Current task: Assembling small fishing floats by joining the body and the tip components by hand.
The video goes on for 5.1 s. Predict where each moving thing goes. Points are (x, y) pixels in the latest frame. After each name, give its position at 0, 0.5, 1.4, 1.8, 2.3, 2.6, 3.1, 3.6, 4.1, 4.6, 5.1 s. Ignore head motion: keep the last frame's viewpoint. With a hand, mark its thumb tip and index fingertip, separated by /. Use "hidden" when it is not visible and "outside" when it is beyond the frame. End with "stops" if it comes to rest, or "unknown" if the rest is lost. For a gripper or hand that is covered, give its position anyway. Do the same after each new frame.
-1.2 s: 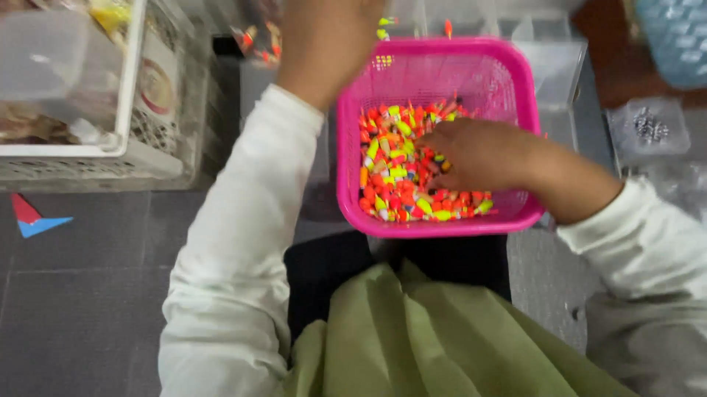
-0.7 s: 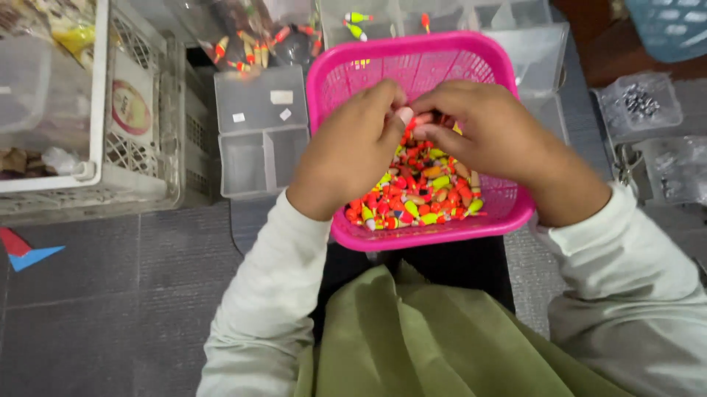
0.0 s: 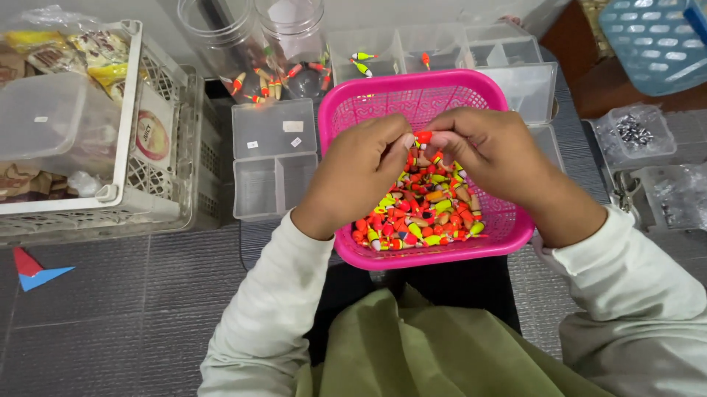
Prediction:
orange fishing float: (423, 138) (423, 128) (412, 113) hidden hidden hidden hidden hidden hidden hidden hidden
left hand: (406, 140)/(409, 153) (397, 132)/(404, 145) (383, 121)/(385, 120) (325, 46)/(318, 65) (427, 152)/(425, 124) (418, 143)/(417, 132) (420, 166)/(411, 159) (412, 169)/(396, 176) (411, 175)/(399, 178) (413, 167)/(398, 168) (414, 166)/(399, 166)
right hand: (435, 131)/(426, 130) (431, 144)/(437, 118) (463, 92)/(442, 111) (420, 194)/(413, 178) (436, 202)/(429, 190) (426, 175)/(425, 173) (423, 182)/(430, 180) (429, 162)/(433, 159) (429, 160)/(443, 172) (433, 154)/(438, 156) (431, 147)/(439, 160)

